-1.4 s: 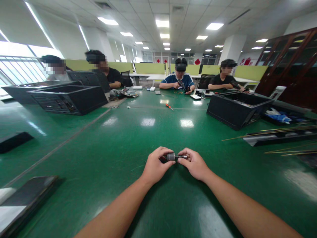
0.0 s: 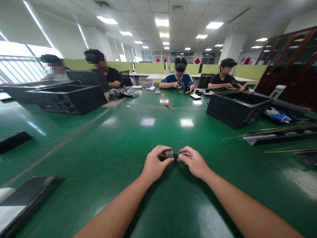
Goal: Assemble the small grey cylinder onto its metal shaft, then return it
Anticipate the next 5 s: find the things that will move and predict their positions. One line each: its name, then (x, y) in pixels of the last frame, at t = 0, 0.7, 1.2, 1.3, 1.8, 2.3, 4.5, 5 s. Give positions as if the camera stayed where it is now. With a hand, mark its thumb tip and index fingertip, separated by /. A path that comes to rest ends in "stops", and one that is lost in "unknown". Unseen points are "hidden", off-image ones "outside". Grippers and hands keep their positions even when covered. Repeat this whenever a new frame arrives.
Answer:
grey cylinder with metal shaft: (170, 154) (169, 153) (169, 152) (169, 152) (168, 152) (159, 144) outside outside
left hand: (172, 159)/(172, 150) (172, 158)/(171, 150) (171, 157)/(171, 149) (171, 157)/(171, 149) (171, 157)/(170, 148) (163, 145)/(159, 140) unknown
right hand: (179, 156)/(179, 154) (179, 156)/(180, 153) (181, 154)/(180, 153) (181, 154)/(181, 153) (182, 153)/(182, 152) (192, 143)/(191, 151) (168, 179)/(161, 181) (168, 183)/(161, 182)

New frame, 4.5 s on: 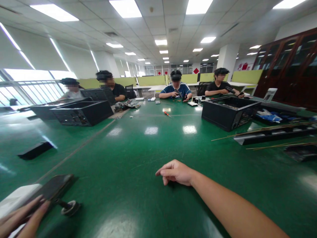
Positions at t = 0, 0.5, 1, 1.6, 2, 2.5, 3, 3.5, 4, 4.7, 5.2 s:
grey cylinder with metal shaft: (69, 208) (69, 208) (83, 179) (161, 155) (161, 156) (161, 158) (163, 158) (161, 157) (162, 156) stops
right hand: (159, 173)/(155, 177) (160, 177)/(155, 177) (159, 177)/(155, 177) (173, 160)/(172, 152) (171, 165)/(169, 156) (170, 164)/(168, 160) (170, 162)/(169, 161) (170, 161)/(169, 160) (170, 161)/(169, 160) (171, 160)/(170, 159) (171, 158)/(171, 159)

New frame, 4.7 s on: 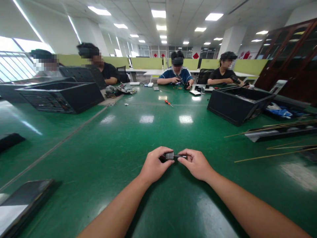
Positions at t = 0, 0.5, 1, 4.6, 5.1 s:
grey cylinder with metal shaft: (170, 156) (170, 155) (168, 153) (59, 225) (59, 225)
right hand: (179, 159)/(178, 158) (180, 157)/(178, 158) (181, 155)/(180, 153) (176, 175)/(166, 174) (176, 178)/(166, 176)

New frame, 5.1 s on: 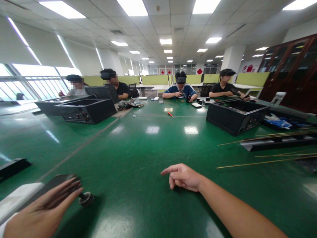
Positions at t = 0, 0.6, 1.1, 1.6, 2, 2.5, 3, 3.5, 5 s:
grey cylinder with metal shaft: (85, 198) (90, 189) (168, 156) (167, 159) stops
right hand: (170, 176)/(162, 176) (169, 177)/(161, 176) (178, 165)/(179, 152) (176, 167)/(175, 158) (175, 167)/(175, 163) (175, 166)/(175, 164) (176, 166)/(177, 164) stops

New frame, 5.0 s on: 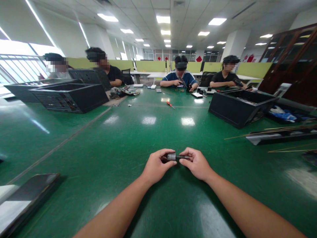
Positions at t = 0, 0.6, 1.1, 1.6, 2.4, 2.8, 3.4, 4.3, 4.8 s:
grey cylinder with metal shaft: (172, 157) (172, 156) (171, 155) (170, 154) (169, 154) (169, 153) (168, 153) (164, 148) (130, 149)
left hand: (175, 162)/(175, 153) (175, 161)/(174, 152) (175, 160)/(174, 151) (174, 160)/(173, 150) (173, 159)/(172, 150) (173, 159)/(172, 149) (173, 158)/(171, 149) (168, 150)/(166, 143) (137, 149)/(130, 140)
right hand: (180, 161)/(181, 157) (180, 158)/(180, 156) (181, 156)/(181, 156) (182, 155)/(182, 155) (182, 154)/(182, 153) (183, 153)/(183, 153) (184, 152)/(184, 153) (195, 142)/(193, 150) (191, 142)/(190, 151)

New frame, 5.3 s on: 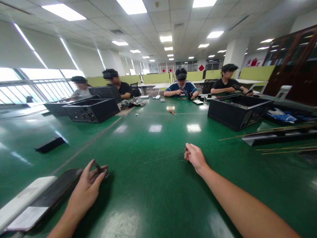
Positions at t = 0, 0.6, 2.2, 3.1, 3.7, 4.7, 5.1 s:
grey cylinder with metal shaft: (103, 172) (98, 183) (97, 182) (165, 156) stops
left hand: (107, 170)/(97, 159) (153, 175)/(151, 160) (103, 185)/(97, 180) (169, 161)/(169, 153) (170, 162)/(171, 156) stops
right hand: (187, 143)/(186, 151) (171, 169)/(167, 170) (170, 170)/(164, 171) (174, 165)/(173, 152) (172, 163)/(173, 159) stops

